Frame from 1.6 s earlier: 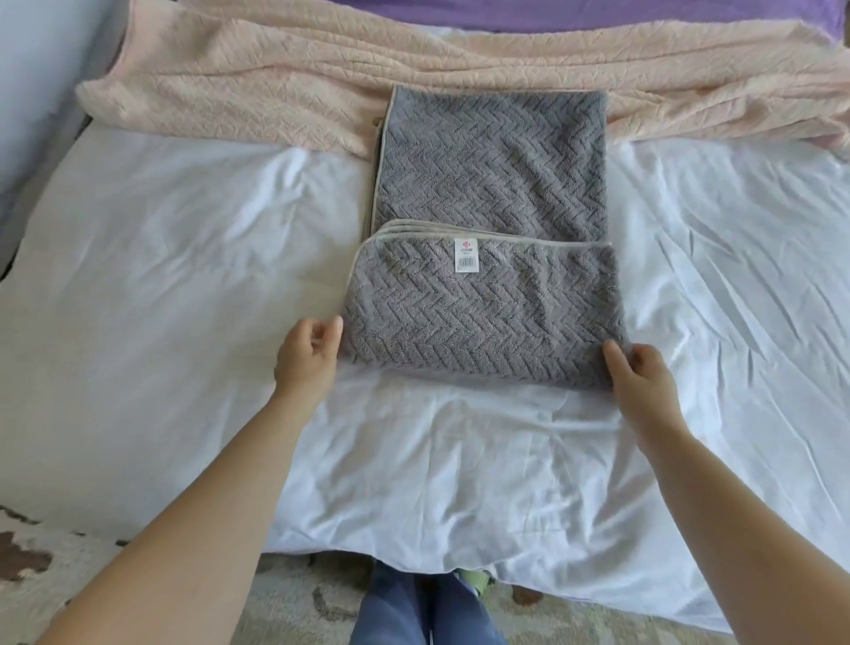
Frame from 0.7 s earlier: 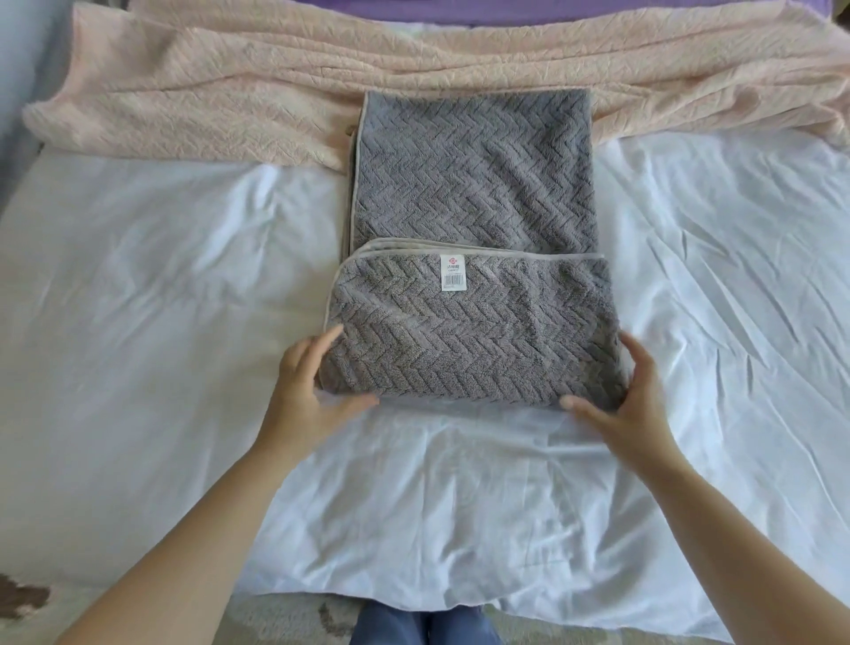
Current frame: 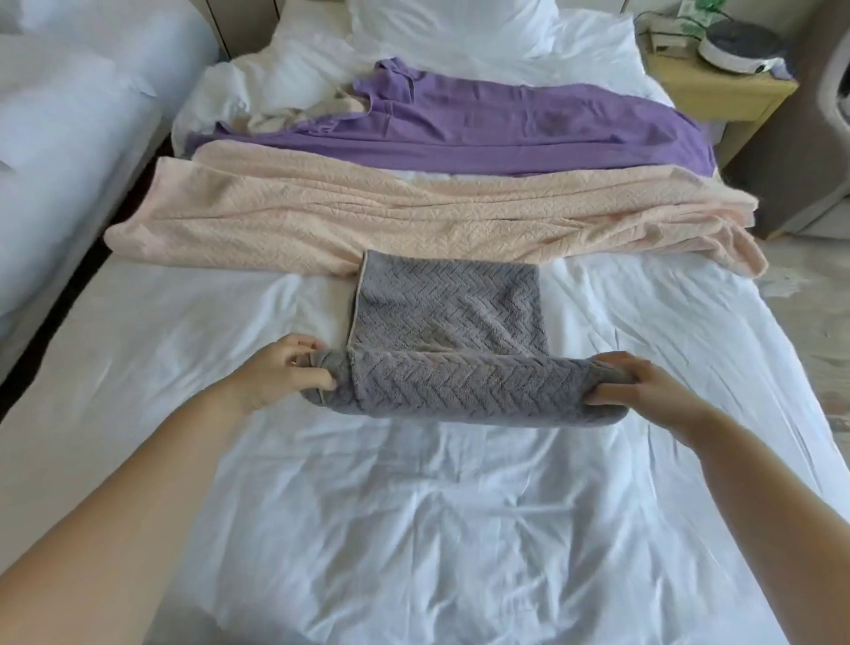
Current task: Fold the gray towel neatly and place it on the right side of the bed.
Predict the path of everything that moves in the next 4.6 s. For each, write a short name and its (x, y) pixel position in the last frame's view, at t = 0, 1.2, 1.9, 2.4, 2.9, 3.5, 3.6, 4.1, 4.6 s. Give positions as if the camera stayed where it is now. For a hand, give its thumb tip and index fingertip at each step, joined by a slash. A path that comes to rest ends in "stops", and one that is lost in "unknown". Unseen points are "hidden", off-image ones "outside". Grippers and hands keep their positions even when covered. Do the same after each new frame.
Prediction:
gray herringbone towel: (458, 352) (453, 314) (455, 297) (454, 307) (450, 308) (453, 304) (452, 305) (455, 289) (455, 305)
left hand: (334, 384)/(334, 367) (375, 266)/(357, 264) (344, 294)/(343, 307) (371, 271)/(361, 285) (361, 233)/(357, 240) (357, 309)/(349, 324) (357, 323)/(348, 341) (342, 292)/(347, 304) (372, 267)/(355, 271)
right hand: (586, 400)/(581, 387) (534, 271)/(540, 286) (565, 312)/(565, 326) (552, 283)/(554, 305) (540, 254)/(545, 266) (552, 315)/(549, 332) (549, 329)/(544, 344) (567, 304)/(561, 323) (542, 279)/(563, 282)

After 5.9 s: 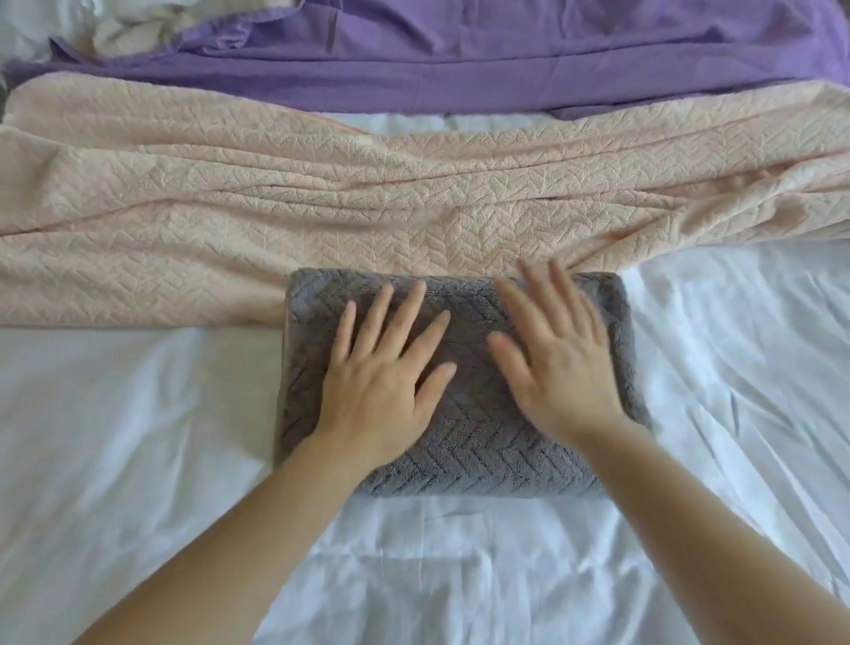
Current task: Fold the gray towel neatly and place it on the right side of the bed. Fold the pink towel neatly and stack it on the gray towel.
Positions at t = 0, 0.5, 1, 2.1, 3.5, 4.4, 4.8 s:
gray herringbone towel: (462, 383) (455, 379) (453, 392) outside (842, 596) (837, 490) (837, 490)
pink herringbone towel: (432, 202) (432, 202) (432, 202) hidden hidden (426, 227) (393, 225)
left hand: (448, 359)/(442, 311) (404, 349)/(377, 297) (344, 402)/(284, 365) (749, 438)/(689, 421) outside (332, 344)/(329, 306) (308, 294)/(303, 299)
right hand: (497, 329)/(505, 271) (515, 346)/(543, 295) (562, 381)/(596, 336) outside outside (522, 364)/(537, 332) (461, 331)/(496, 276)

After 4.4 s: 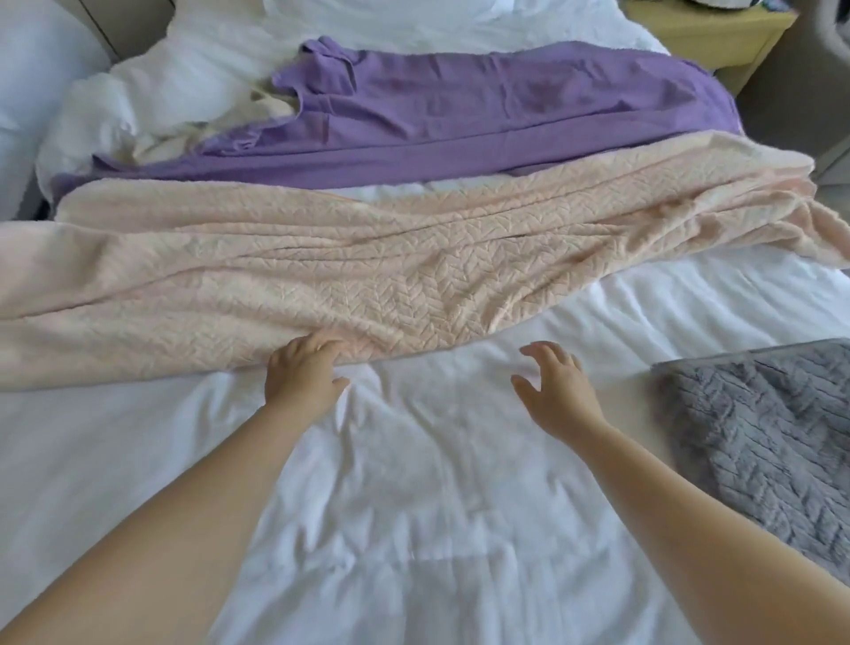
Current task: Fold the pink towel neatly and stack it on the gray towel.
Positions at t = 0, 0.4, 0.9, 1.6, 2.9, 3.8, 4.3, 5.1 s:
pink herringbone towel: (418, 269) (397, 270) (379, 283) (387, 186) (514, 243) (328, 222) (359, 201) outside
left hand: (347, 375)/(342, 343) (327, 328)/(324, 333) (326, 365)/(326, 349) outside unknown
right hand: (515, 371)/(524, 344) (459, 344)/(482, 299) (457, 359)/(462, 322) (562, 33)/(544, 58) unknown

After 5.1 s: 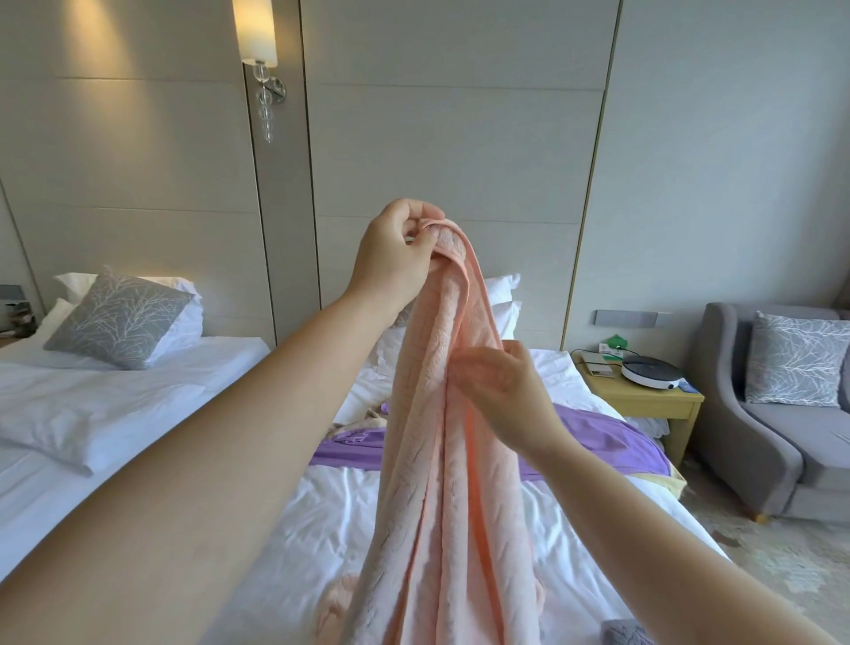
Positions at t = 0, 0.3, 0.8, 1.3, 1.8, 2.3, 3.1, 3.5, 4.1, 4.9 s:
pink herringbone towel: (445, 459) (443, 455) (448, 451) (464, 500) (442, 466) (427, 462) (430, 464) (455, 528) (440, 498) (460, 539)
left hand: (428, 227)/(442, 218) (436, 218)/(449, 206) (315, 230)/(321, 216) (493, 359)/(476, 364) (451, 261)/(440, 274) (429, 236)/(410, 258) (363, 258)/(348, 281) (494, 378)/(482, 393) (437, 329)/(438, 333) (446, 425)/(449, 417)
right hand: (457, 373)/(445, 355) (441, 391)/(444, 394) (504, 366)/(499, 377) (490, 363)/(481, 370) (472, 447)/(502, 460) (426, 440)/(470, 405) (512, 409)/(500, 413) (480, 387)/(495, 405) (523, 471)/(536, 469) (480, 430)/(476, 438)

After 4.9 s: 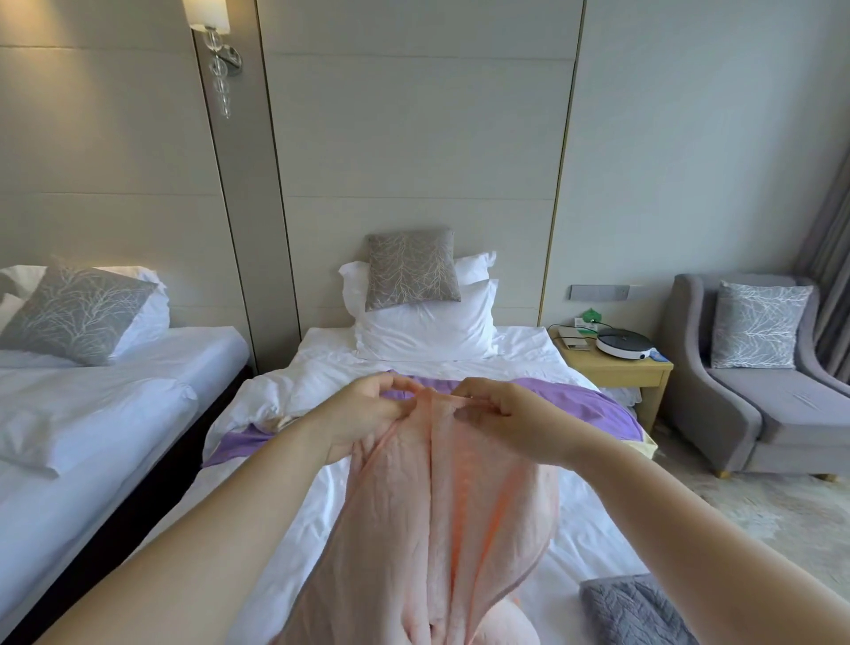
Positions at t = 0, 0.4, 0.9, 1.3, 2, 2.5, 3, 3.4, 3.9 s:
pink herringbone towel: (438, 519) (428, 527) (406, 519) (428, 510) (408, 498) (405, 476) (422, 512) (404, 483) (407, 464)
left hand: (421, 405)/(424, 397) (453, 401)/(450, 402) (402, 400)/(402, 402) (444, 372)/(414, 387) (423, 314)/(424, 304) (327, 299)/(351, 291) (467, 391)/(465, 378) (431, 307)/(426, 296) (354, 316)/(322, 273)
right hand: (455, 408)/(452, 417) (444, 403)/(459, 401) (455, 429)/(492, 423) (439, 374)/(449, 369) (440, 402)/(436, 389) (465, 338)/(472, 367) (444, 349)/(440, 363) (448, 432)/(449, 421) (480, 392)/(483, 392)

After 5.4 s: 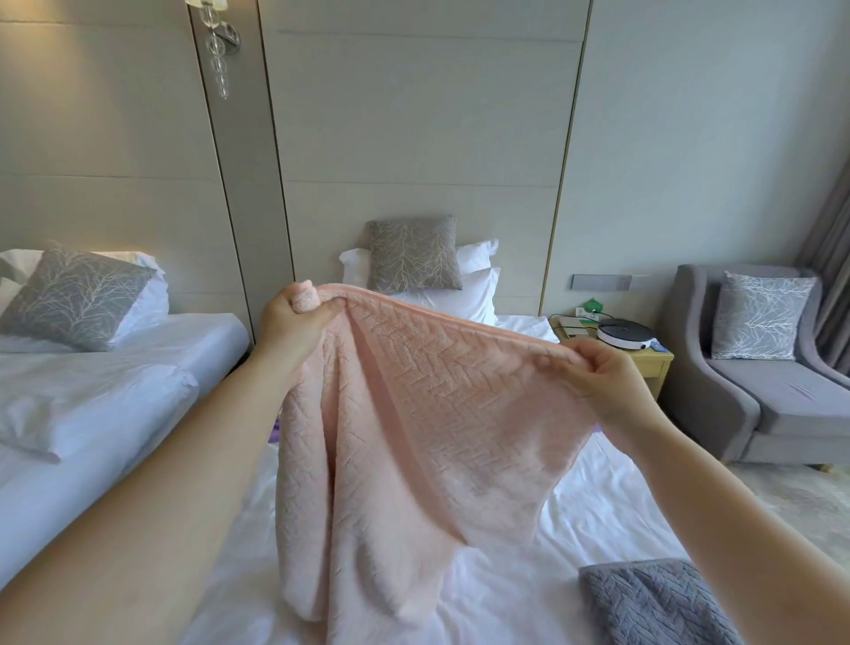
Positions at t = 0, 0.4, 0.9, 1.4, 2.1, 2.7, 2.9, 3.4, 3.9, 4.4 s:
pink herringbone towel: (405, 432) (442, 490) (443, 513) (441, 519) (440, 489) (398, 438) (405, 429) (421, 423) (430, 419) (432, 395)
left hand: (338, 293)/(310, 281) (330, 317)/(309, 343) (399, 345)/(418, 344) (452, 367)/(449, 363) (459, 330)/(445, 341) (339, 251)/(360, 243) (298, 266)/(314, 258) (282, 265)/(297, 263) (320, 284)/(305, 272) (355, 274)/(358, 273)
right hand: (534, 357)/(543, 359) (545, 339)/(550, 355) (493, 355)/(476, 356) (450, 377)/(453, 362) (447, 323)/(460, 340) (498, 447)/(502, 425) (522, 359)/(505, 326) (547, 313)/(549, 292) (549, 301)/(560, 277) (519, 288)/(522, 288)

